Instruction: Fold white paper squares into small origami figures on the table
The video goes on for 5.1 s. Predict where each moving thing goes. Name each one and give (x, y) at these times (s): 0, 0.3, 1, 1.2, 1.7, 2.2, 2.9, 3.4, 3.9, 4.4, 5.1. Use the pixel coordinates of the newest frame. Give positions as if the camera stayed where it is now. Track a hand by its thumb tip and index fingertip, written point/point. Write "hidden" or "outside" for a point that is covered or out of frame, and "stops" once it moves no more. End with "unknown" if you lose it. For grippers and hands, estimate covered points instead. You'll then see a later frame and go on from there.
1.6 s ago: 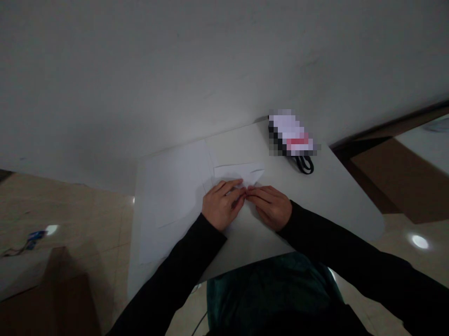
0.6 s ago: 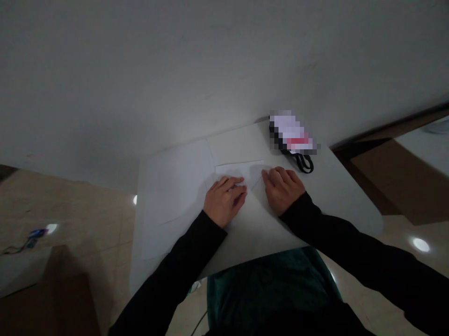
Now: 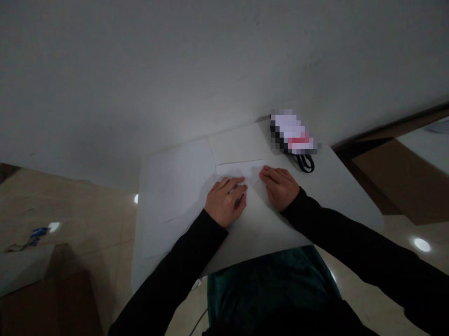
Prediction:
folded white paper: (243, 174) (239, 180) (239, 185) (241, 186) (241, 186) (241, 185) (241, 183) (241, 187) stops
left hand: (244, 198)/(248, 190) (220, 204)/(243, 195) (234, 194)/(231, 193) (236, 192)/(234, 191) (242, 200)/(237, 196) (244, 198)/(234, 187) (242, 192)/(234, 174) (245, 215)/(241, 208) (250, 205)/(241, 207) (251, 204)/(249, 199) (249, 203)/(250, 200)
right hand: (267, 181)/(257, 177) (261, 190)/(249, 189) (258, 193)/(247, 190) (257, 197)/(246, 195) (258, 198)/(245, 195) (259, 199)/(248, 193) (260, 199)/(245, 194) (252, 190)/(257, 190) (252, 185)/(255, 186) stops

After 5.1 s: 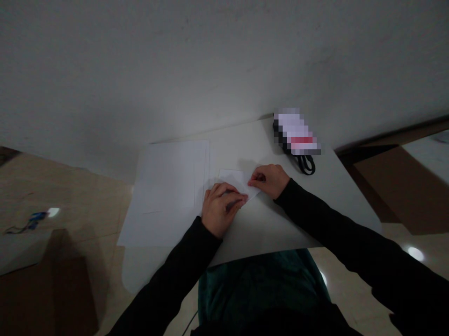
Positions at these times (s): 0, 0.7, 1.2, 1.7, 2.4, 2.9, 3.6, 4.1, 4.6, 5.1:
left hand: (245, 202)/(247, 198) (245, 202)/(248, 200) (244, 203)/(248, 199) (245, 203)/(247, 200) (245, 202)/(246, 201) (234, 200)/(250, 199) (233, 201)/(249, 200) (230, 208)/(248, 199) (231, 202)/(237, 204) (241, 188)/(234, 188)
right hand: (250, 183)/(253, 184) (250, 183)/(253, 183) (250, 183)/(253, 183) (256, 189)/(255, 189) (262, 209)/(252, 199) (261, 207)/(251, 198) (246, 220)/(238, 217) (259, 194)/(252, 196) stops

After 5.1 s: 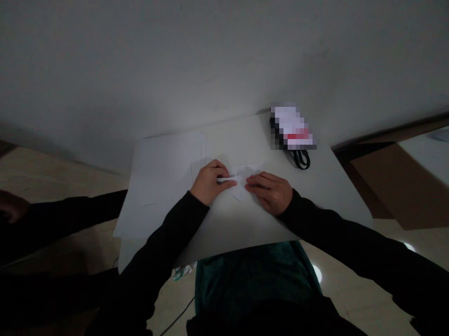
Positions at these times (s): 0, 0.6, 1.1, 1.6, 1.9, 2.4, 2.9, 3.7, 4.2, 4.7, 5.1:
left hand: (237, 183)/(230, 182) (234, 201)/(230, 196) (238, 203)/(235, 208) (235, 197)/(232, 205) (234, 198)/(231, 206) (237, 200)/(237, 190) (237, 201)/(237, 191) (237, 201)/(239, 190) stops
right hand: (256, 190)/(246, 190) (255, 190)/(255, 195) (252, 192)/(253, 193) (245, 182)/(251, 185) (243, 179)/(249, 184) (243, 179)/(248, 182) stops

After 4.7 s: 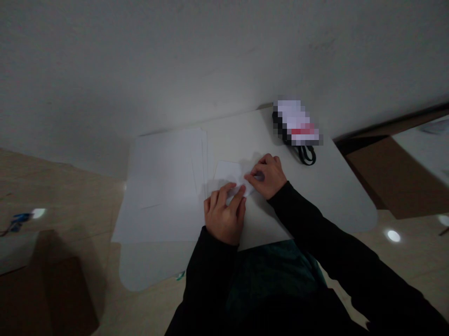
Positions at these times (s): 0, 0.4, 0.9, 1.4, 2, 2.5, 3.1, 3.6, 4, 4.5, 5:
folded white paper: (236, 177) (237, 178) (237, 177) (243, 177) (243, 176) (245, 178) (242, 178) (242, 186) (245, 183) stops
left hand: (244, 199)/(245, 187) (244, 199)/(246, 187) (244, 199)/(246, 187) (243, 199)/(247, 187) (241, 199)/(247, 187) (230, 204)/(247, 188) (230, 203)/(248, 190) (221, 203)/(232, 204) (242, 193)/(236, 191) (242, 187)/(236, 184) (242, 185)/(234, 183)
right hand: (246, 175)/(251, 178) (246, 176)/(251, 178) (246, 175)/(251, 178) (256, 201)/(246, 191) (253, 201)/(243, 192) (259, 196)/(250, 194) (251, 205)/(240, 208) (268, 197)/(254, 200) (267, 198)/(253, 198) stops

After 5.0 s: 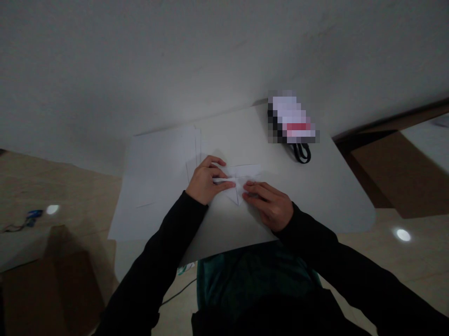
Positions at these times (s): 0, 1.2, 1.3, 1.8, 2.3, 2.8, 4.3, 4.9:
left hand: (234, 185)/(227, 182) (233, 180)/(229, 172) (223, 181)/(224, 173) (234, 203)/(231, 190) (234, 203)/(231, 190) (237, 202)/(231, 188) (235, 210)/(239, 200) (217, 201)/(220, 188)
right hand: (256, 200)/(242, 199) (249, 207)/(233, 198) (250, 205)/(234, 198) (251, 202)/(235, 199) stops

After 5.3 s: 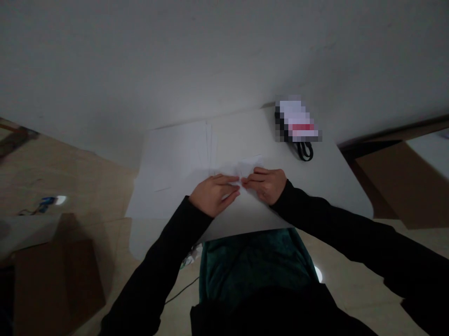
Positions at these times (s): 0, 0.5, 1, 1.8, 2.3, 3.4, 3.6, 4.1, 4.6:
folded white paper: (239, 172) (242, 168) (232, 161) (231, 159) (233, 159) (235, 163) (233, 161) (235, 163) (243, 162)
left hand: (239, 193)/(241, 191) (238, 179)/(230, 162) (228, 165)/(232, 147) (228, 164)/(224, 150) (230, 163)/(228, 148) (233, 170)/(236, 161) (232, 168)/(234, 161) (232, 172)/(221, 162) (240, 181)/(239, 159)
right hand: (252, 182)/(243, 185) (255, 190)/(248, 185) (232, 173)/(234, 145) (233, 163)/(235, 147) (234, 162)/(236, 150) (241, 163)/(233, 161) (240, 167)/(232, 160) (263, 162)/(250, 155) (261, 160)/(252, 153)

